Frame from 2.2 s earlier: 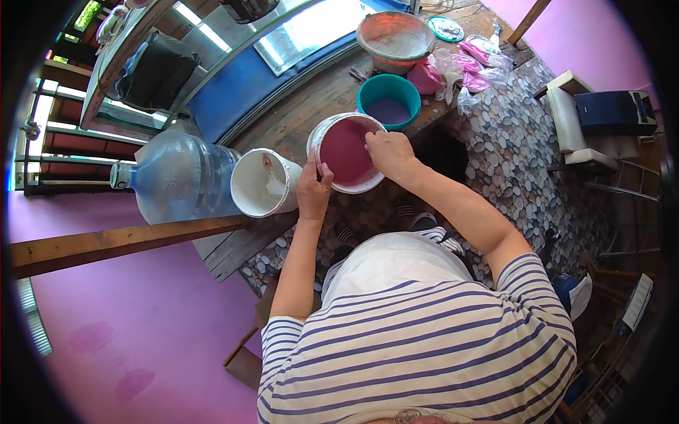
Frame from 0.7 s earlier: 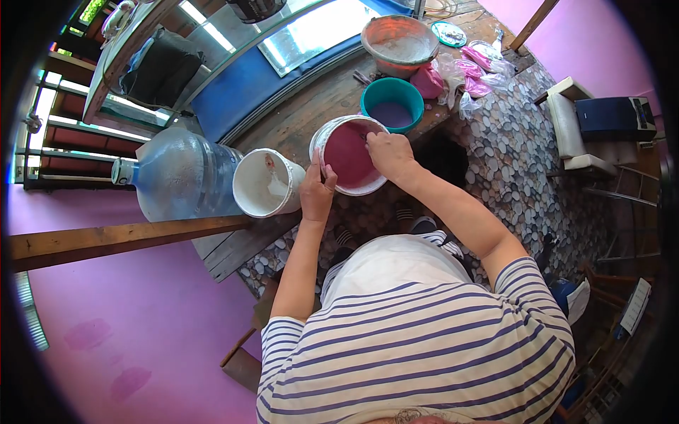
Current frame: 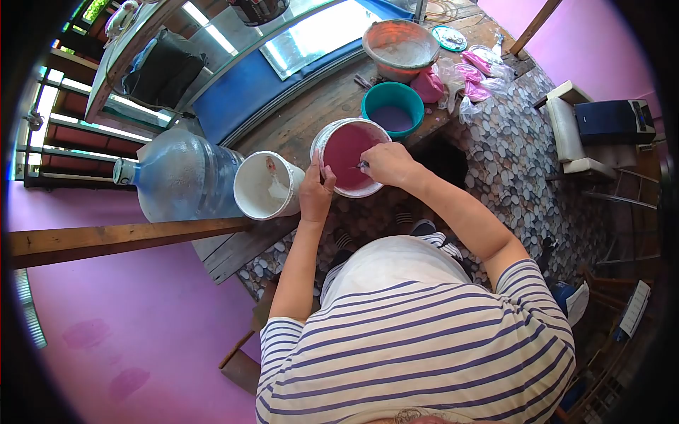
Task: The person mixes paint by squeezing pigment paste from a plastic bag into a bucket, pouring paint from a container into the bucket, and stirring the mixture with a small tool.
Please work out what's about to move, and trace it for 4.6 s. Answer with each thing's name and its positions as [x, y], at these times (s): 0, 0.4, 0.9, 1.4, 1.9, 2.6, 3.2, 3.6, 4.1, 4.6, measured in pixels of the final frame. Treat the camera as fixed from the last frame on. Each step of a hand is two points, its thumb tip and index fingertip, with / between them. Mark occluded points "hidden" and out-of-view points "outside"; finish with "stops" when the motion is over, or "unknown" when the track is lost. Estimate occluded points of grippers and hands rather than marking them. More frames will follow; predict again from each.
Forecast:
small teal bucket: [393, 110] [393, 110] [393, 110] [393, 110] [393, 110] [391, 110] [415, 105] [410, 112] [401, 122] [393, 126]
small stirring tool: [362, 165] [357, 148] [330, 174] [337, 170] [337, 167] [333, 161] stops
left hand: [329, 168]/[317, 149] [334, 166]/[322, 147] [341, 174]/[326, 153] [340, 172]/[327, 154] [339, 164]/[329, 158] [339, 160]/[329, 160] stops
right hand: [365, 170]/[371, 167] [359, 146]/[356, 139] [347, 179]/[343, 166] [346, 184]/[335, 171] [353, 177]/[340, 160] [415, 115]/[420, 120] [442, 98]/[446, 76] [436, 99]/[431, 71] [414, 109]/[412, 79] [397, 115]/[395, 83]

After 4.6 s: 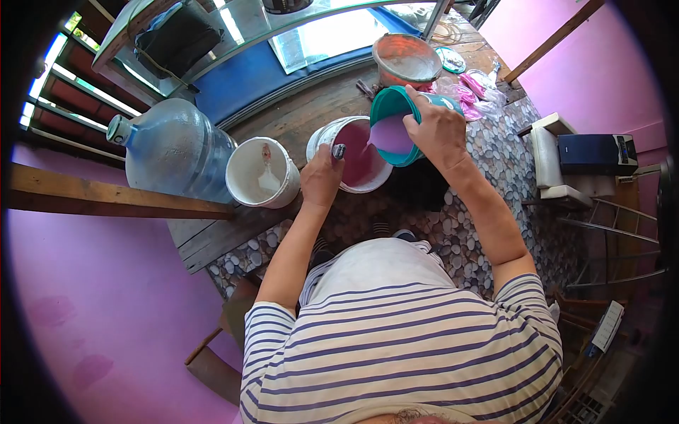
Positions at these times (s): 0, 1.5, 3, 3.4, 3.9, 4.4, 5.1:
small teal bucket: [404, 126] [416, 107] [401, 112] stops
small stirring tool: [338, 152] [337, 154] [378, 150] [371, 159] stops
right hand: [410, 116]/[411, 88] [443, 105]/[450, 97] [384, 154]/[382, 145] [375, 163]/[373, 161] [371, 164]/[378, 166] stops

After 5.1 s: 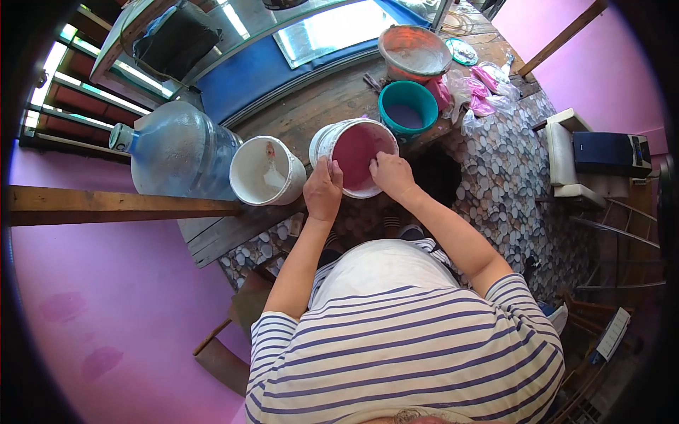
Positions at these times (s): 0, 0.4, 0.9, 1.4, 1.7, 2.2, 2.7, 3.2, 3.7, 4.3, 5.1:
small stirring tool: [375, 162] [375, 157] [372, 167] [367, 169] [369, 166] [364, 166] [373, 161] [371, 161] [349, 162] [369, 164] [364, 175]
right hand: [372, 159]/[380, 162] [371, 160]/[379, 161] [373, 168]/[382, 166] [376, 173]/[374, 166] [379, 170]/[378, 168] [373, 173]/[371, 167] [381, 163]/[382, 166] [377, 167]/[378, 167] [352, 169]/[357, 166] [374, 172]/[373, 171] [365, 177]/[372, 181]

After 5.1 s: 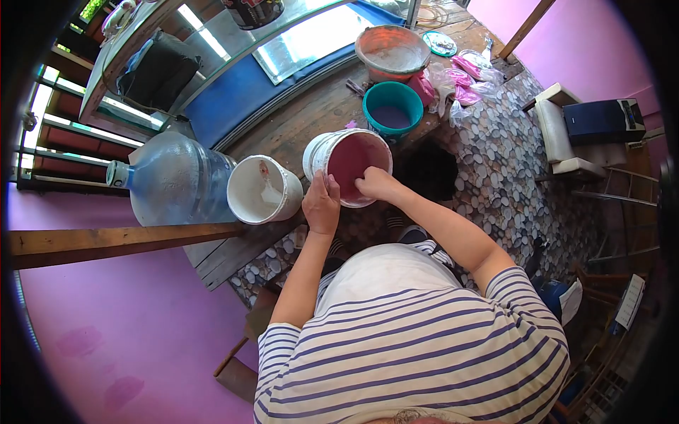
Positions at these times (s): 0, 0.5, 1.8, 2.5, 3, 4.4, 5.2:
white bucket of pink paint: [349, 166] [351, 169] [341, 162] [333, 164] stops
small stirring tool: [358, 181] [350, 162] [359, 166] [354, 166] [347, 162] [343, 149] [346, 156]
left hand: [332, 178]/[324, 172] [335, 179]/[326, 172] [317, 169]/[309, 166] [314, 182]/[309, 186] stops
right hand: [358, 182]/[366, 186] [354, 163]/[354, 172] [358, 168]/[368, 169] [351, 169]/[356, 161] [348, 164]/[355, 159] [344, 151]/[350, 149] [344, 160]/[353, 156]

